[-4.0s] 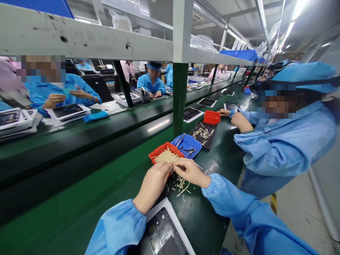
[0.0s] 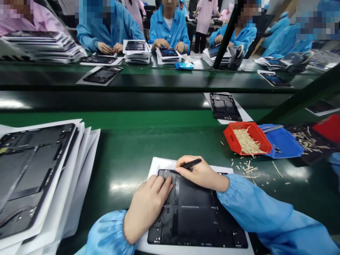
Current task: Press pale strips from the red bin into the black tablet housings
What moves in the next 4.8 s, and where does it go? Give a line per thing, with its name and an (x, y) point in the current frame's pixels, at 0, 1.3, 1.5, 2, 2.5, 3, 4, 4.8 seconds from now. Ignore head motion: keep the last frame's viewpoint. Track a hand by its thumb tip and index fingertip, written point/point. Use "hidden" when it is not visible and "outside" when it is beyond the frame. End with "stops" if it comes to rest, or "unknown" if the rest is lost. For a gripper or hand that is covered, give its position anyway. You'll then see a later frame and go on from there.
black tweezers: (188, 165) (185, 170) (186, 172) (195, 165) (194, 166) (194, 164) (194, 167) (194, 172)
left hand: (169, 188)/(171, 177) (169, 186)/(170, 172) (170, 185)/(170, 172) (170, 186)/(170, 172) (167, 190)/(174, 178) (168, 189)/(174, 177) (166, 187)/(176, 172) (169, 187)/(177, 172)
right hand: (178, 168)/(176, 169) (175, 171)/(172, 172) (175, 172)/(172, 174) (184, 165)/(182, 170) (183, 167)/(180, 169) (183, 166)/(181, 169) (185, 167)/(182, 170) (185, 170)/(182, 172)

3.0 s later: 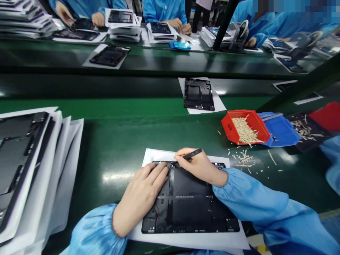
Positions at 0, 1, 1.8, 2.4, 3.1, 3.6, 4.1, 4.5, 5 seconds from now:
black tweezers: (190, 155) (189, 158) (189, 164) (188, 169) (194, 156) (194, 156) (194, 159) (193, 161) (194, 165)
left hand: (162, 181)/(168, 169) (160, 179)/(170, 164) (163, 178)/(172, 163) (164, 179)/(172, 164) (165, 179)/(174, 163) stops
right hand: (178, 157)/(175, 161) (179, 159)/(177, 162) (180, 162)/(176, 164) (180, 166)/(175, 168) (182, 157)/(182, 162) (184, 156)/(178, 156) (183, 159)/(178, 159) (183, 160)/(178, 160) (183, 163)/(178, 162)

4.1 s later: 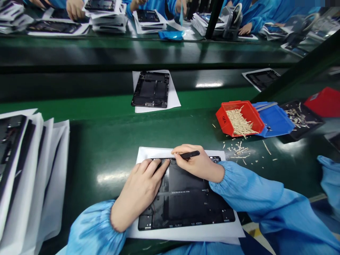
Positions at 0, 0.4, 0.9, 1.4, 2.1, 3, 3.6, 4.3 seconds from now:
black tweezers: (188, 155) (187, 157) (188, 160) (191, 159) (189, 161) (191, 164) (186, 169) (179, 166)
left hand: (160, 175)/(169, 160) (161, 174)/(170, 160) (161, 174)/(171, 159) (162, 174)/(168, 160) (162, 174)/(168, 160) (161, 175)/(167, 160) (159, 170)/(161, 158) (159, 164)/(163, 157)
right hand: (177, 155)/(172, 155) (176, 156)/(171, 157) (177, 159)/(171, 159) (178, 159)/(175, 161) (177, 160)/(173, 162) (179, 163)/(175, 163) (174, 168)/(167, 167) (168, 166)/(162, 167)

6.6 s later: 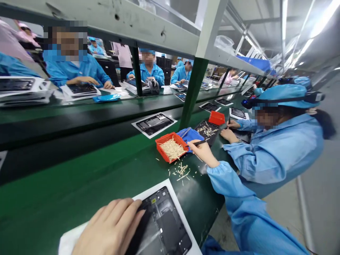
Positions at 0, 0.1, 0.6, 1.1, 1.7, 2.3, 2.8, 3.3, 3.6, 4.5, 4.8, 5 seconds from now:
black tweezers: (198, 143) (199, 144) (191, 162) (192, 159) (181, 156) (181, 151) (175, 164) (185, 150) (184, 151) (183, 155) (204, 142) (196, 144)
thin pale-backed strip: hidden hidden hidden (184, 165) (171, 155) (172, 153) (170, 154) (173, 156) (171, 156) (173, 153) (192, 138) (187, 141)
left hand: (137, 221)/(141, 206) (153, 204)/(156, 197) (186, 182)/(188, 178) (183, 170)/(186, 165) (172, 157)/(172, 160) (172, 156)/(171, 157) (172, 157)/(169, 153) (173, 158)/(173, 159) (169, 158)/(171, 159) (170, 151)/(171, 153) (166, 143)/(168, 144) (167, 144)/(170, 138)
right hand: (190, 143)/(189, 145) (191, 143)/(190, 145) (188, 168)/(186, 161) (187, 164)/(187, 164) (177, 154)/(174, 152) (177, 151)/(175, 151) (174, 160)/(172, 162) (178, 152)/(177, 157) (177, 153)/(177, 157) (179, 154)/(176, 154) (196, 139)/(193, 139) (190, 142)/(188, 142)

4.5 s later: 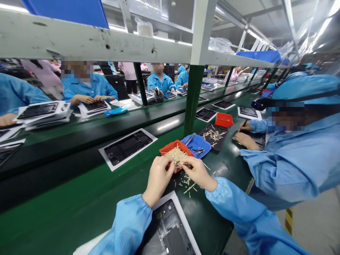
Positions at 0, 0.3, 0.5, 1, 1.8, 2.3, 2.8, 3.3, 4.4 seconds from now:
black tweezers: (187, 165) (208, 149) (200, 153) (193, 163) (179, 199) (175, 189) (187, 180) (188, 174) (151, 204)
black tablet housing on white sheet: (128, 147) (128, 147) (128, 147) (128, 147) (128, 147) (128, 147) (128, 147) (81, 165) outside
thin pale-backed strip: (177, 164) (196, 146) (191, 149) (177, 161) (153, 201) (152, 197) (165, 183) (170, 177) (127, 231)
left hand: (174, 162)/(175, 163) (170, 153)/(171, 153) (170, 154)/(173, 147) (172, 166)/(174, 163) (149, 199)/(156, 196) (151, 200)/(156, 196) (147, 183)/(148, 177) (105, 167)/(102, 162) outside
right hand: (183, 164)/(180, 164) (200, 147)/(197, 147) (194, 151)/(192, 150) (184, 161)/(179, 161) (160, 199)/(155, 201) (162, 188)/(160, 191) (172, 178)/(170, 179) (175, 172)/(173, 172) (135, 217)/(139, 221)

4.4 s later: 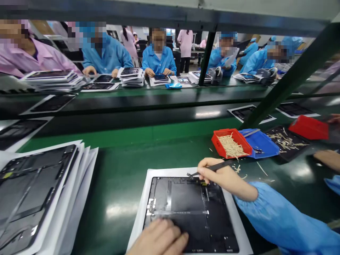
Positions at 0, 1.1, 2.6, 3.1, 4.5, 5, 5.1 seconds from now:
black tweezers: (214, 168) (177, 175) (178, 175) (176, 178) (187, 171) stops
thin pale-backed strip: (190, 175) (161, 177) hidden hidden hidden hidden hidden
left hand: (183, 246)/(188, 234) (162, 192)/(161, 182) (162, 193)/(163, 179) (162, 192)/(164, 179) (159, 195)/(168, 183) stops
right hand: (198, 169)/(199, 174) (168, 177)/(166, 181) (168, 176)/(166, 180) (167, 177)/(166, 182) (175, 173)/(173, 175) stops

